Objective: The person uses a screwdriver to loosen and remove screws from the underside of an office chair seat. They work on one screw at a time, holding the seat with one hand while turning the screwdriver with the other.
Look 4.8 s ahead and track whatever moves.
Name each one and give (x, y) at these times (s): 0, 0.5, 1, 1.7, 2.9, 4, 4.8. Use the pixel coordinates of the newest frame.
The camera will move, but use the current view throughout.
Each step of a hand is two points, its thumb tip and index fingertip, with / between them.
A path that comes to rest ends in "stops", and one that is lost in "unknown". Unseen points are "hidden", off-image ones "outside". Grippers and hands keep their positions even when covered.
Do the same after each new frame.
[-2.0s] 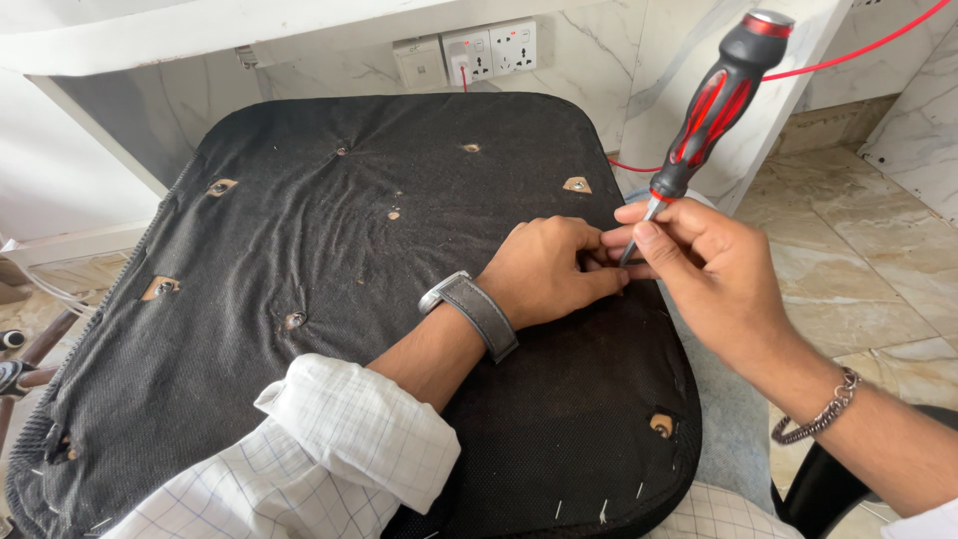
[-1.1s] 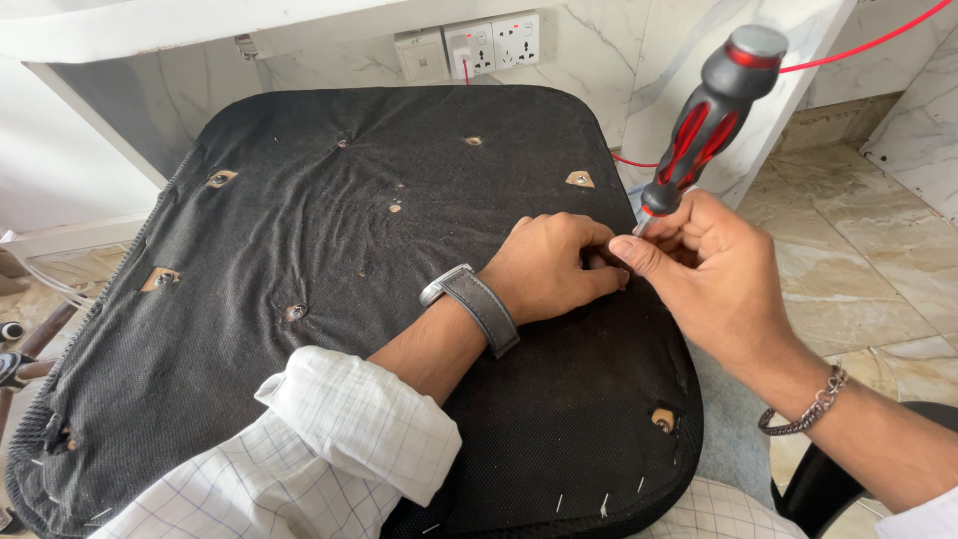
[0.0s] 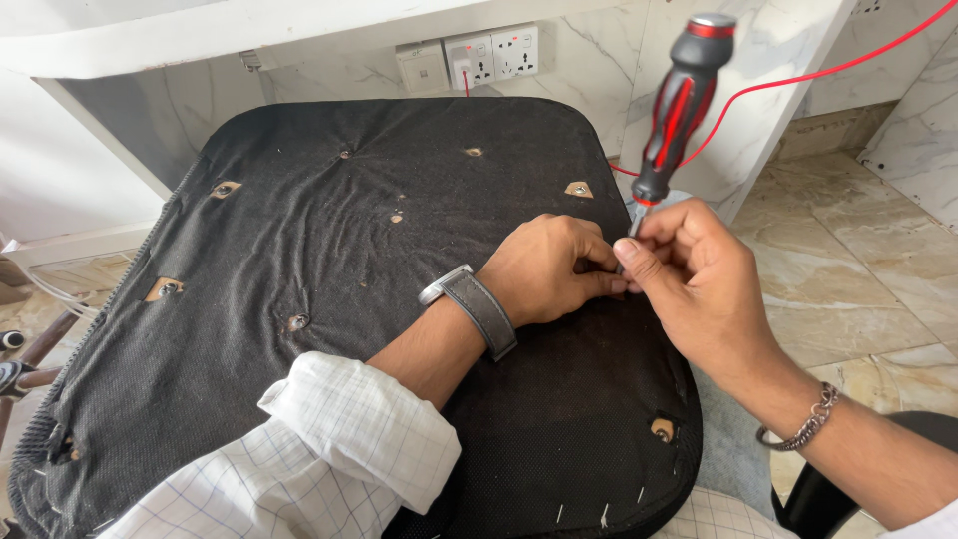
red and black screwdriver: (668, 141) (703, 140) (700, 135) (700, 143) (693, 144) (692, 139) (710, 150)
left hand: (625, 290)/(619, 281) (631, 280)/(617, 276) (631, 276)/(623, 273) (631, 282)/(612, 274) (634, 287)/(613, 265) (631, 289)/(607, 271) (632, 291)/(604, 268)
right hand: (623, 247)/(640, 242) (634, 241)/(643, 246) (641, 234)/(643, 233) (645, 235)/(631, 233) (638, 234)/(615, 238) (638, 232)/(620, 238) (636, 234)/(631, 235)

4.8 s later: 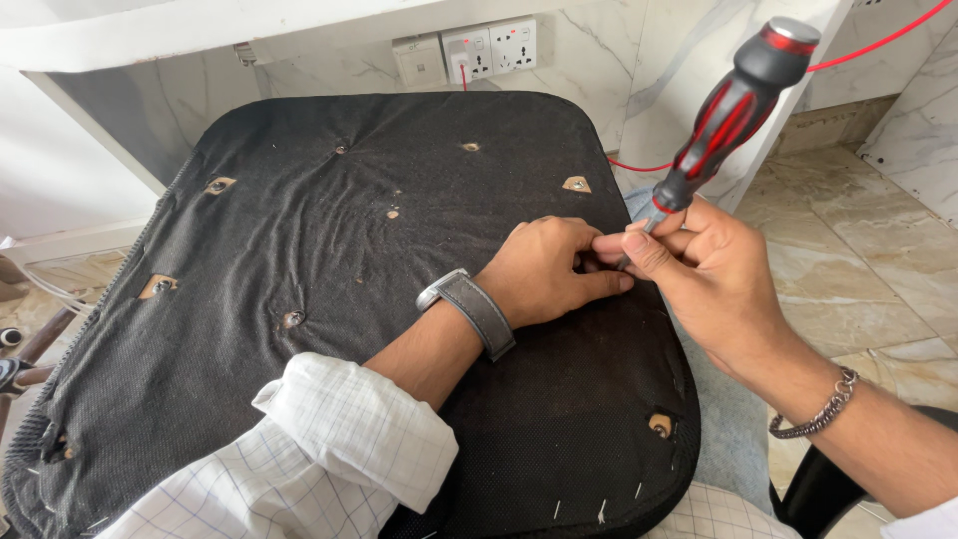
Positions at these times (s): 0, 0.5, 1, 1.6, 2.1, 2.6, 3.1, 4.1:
red and black screwdriver: (708, 147) (718, 145) (731, 150) (727, 158) (724, 150) (687, 149) (674, 145) (701, 141)
right hand: (633, 232)/(629, 233) (640, 229)/(640, 228) (645, 229)/(647, 222) (639, 230)/(644, 228) (637, 230)/(643, 230) (625, 241)/(614, 224) (629, 236)/(612, 230) (639, 232)/(617, 236)

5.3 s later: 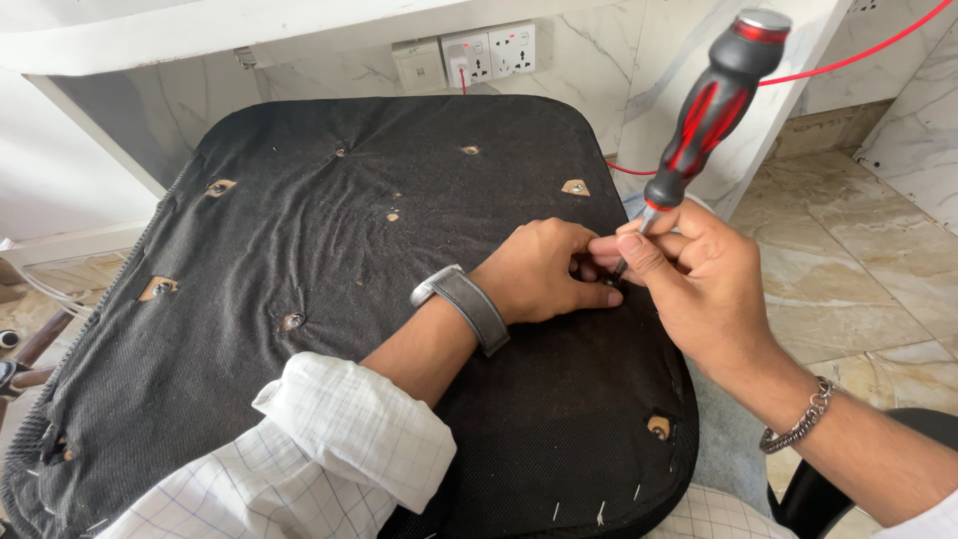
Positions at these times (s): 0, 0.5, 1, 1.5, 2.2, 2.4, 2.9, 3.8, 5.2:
red and black screwdriver: (690, 147) (707, 131) (747, 261) (718, 275) (750, 272) (746, 268) (737, 275) (729, 285) (719, 293)
small black screw: (611, 281) (607, 266) (528, 257) (545, 267) (568, 281) (573, 268) (572, 279) (561, 268) (558, 263)
left hand: (618, 302)/(601, 274) (616, 285)/(600, 260) (556, 260)/(533, 251) (558, 282)/(552, 251) (568, 268)/(573, 274) (585, 296)/(566, 274) (559, 259)/(572, 256) (573, 293)/(566, 270) (556, 279)/(563, 257)
right hand: (629, 232)/(624, 238) (625, 223)/(627, 218) (616, 225)/(641, 249) (597, 252)/(597, 263) (628, 250)/(627, 266) (626, 250)/(625, 265) (619, 247)/(612, 258) (607, 257)/(595, 268) (603, 263)/(604, 270)

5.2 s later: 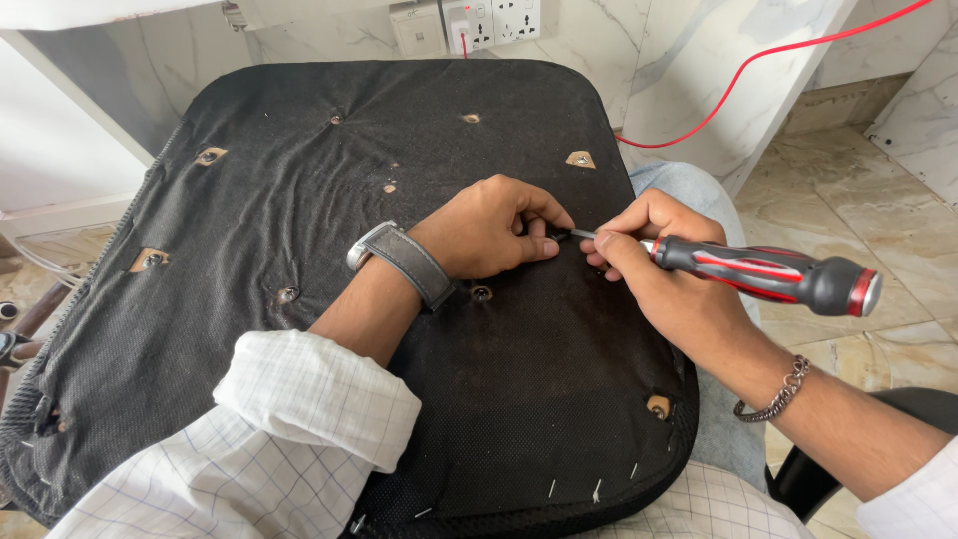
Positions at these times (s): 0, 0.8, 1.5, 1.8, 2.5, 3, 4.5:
red and black screwdriver: (726, 265) (737, 255) (731, 254) (733, 253) (730, 256) (729, 254) (751, 250)
right hand: (605, 234)/(606, 241) (609, 233)/(604, 248) (608, 230)/(608, 242) (609, 228)/(609, 240) (607, 232)/(609, 242) (608, 229)/(611, 239) (624, 228)/(627, 245)

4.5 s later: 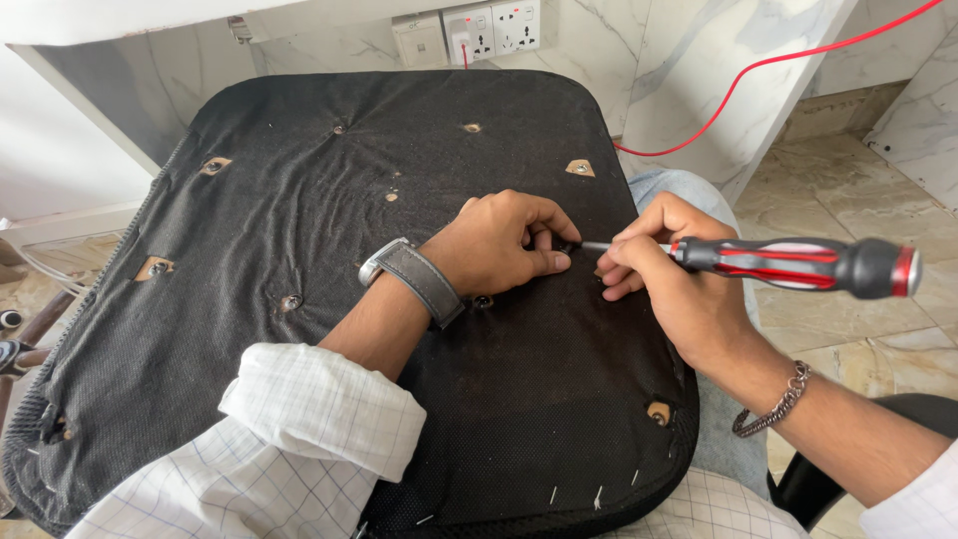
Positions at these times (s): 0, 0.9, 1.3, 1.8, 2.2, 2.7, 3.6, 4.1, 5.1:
red and black screwdriver: (748, 259) (740, 266) (728, 273) (731, 271) (728, 273) (736, 273) (737, 272) (738, 273) (730, 286)
left hand: (566, 265)/(570, 243) (566, 245)/(569, 239) (567, 241)/(577, 239) (568, 256)/(581, 248) (567, 271)/(580, 256) (567, 262)/(578, 240) (561, 254)/(575, 239) (562, 255)/(577, 237) (558, 236)/(572, 238)
right hand: (623, 237)/(626, 253) (618, 243)/(619, 254) (607, 248)/(612, 256) (608, 247)/(612, 259) (604, 252)/(608, 262) (611, 246)/(616, 250) (608, 249)/(613, 252) (609, 249)/(612, 253) (598, 258)/(603, 261)

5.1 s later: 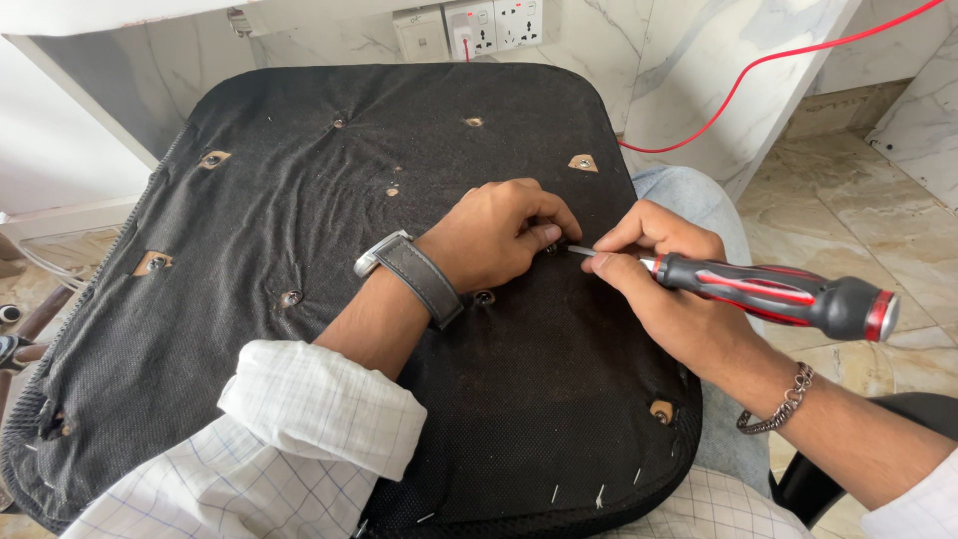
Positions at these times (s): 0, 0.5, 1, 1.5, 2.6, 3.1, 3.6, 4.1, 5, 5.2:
red and black screwdriver: (733, 284) (722, 285) (729, 273) (737, 267) (743, 280) (743, 276) (736, 277) (736, 282) (751, 259) (753, 264)
left hand: (559, 234)/(574, 235) (575, 260)/(576, 241) (590, 269)/(581, 248) (581, 274)/(576, 243) (573, 271)/(558, 248) (567, 267)/(561, 250) (569, 237)/(562, 240) (571, 272)/(580, 245) (568, 267)/(574, 241) (566, 274)/(575, 252)
right hand: (600, 256)/(605, 259) (590, 259)/(597, 262) (595, 252)/(600, 259) (608, 247)/(610, 253) (606, 256)/(609, 261) (609, 253)/(612, 258) (606, 257)/(605, 261) (606, 254)/(609, 263) (613, 255)/(612, 260) (622, 250)/(619, 257)

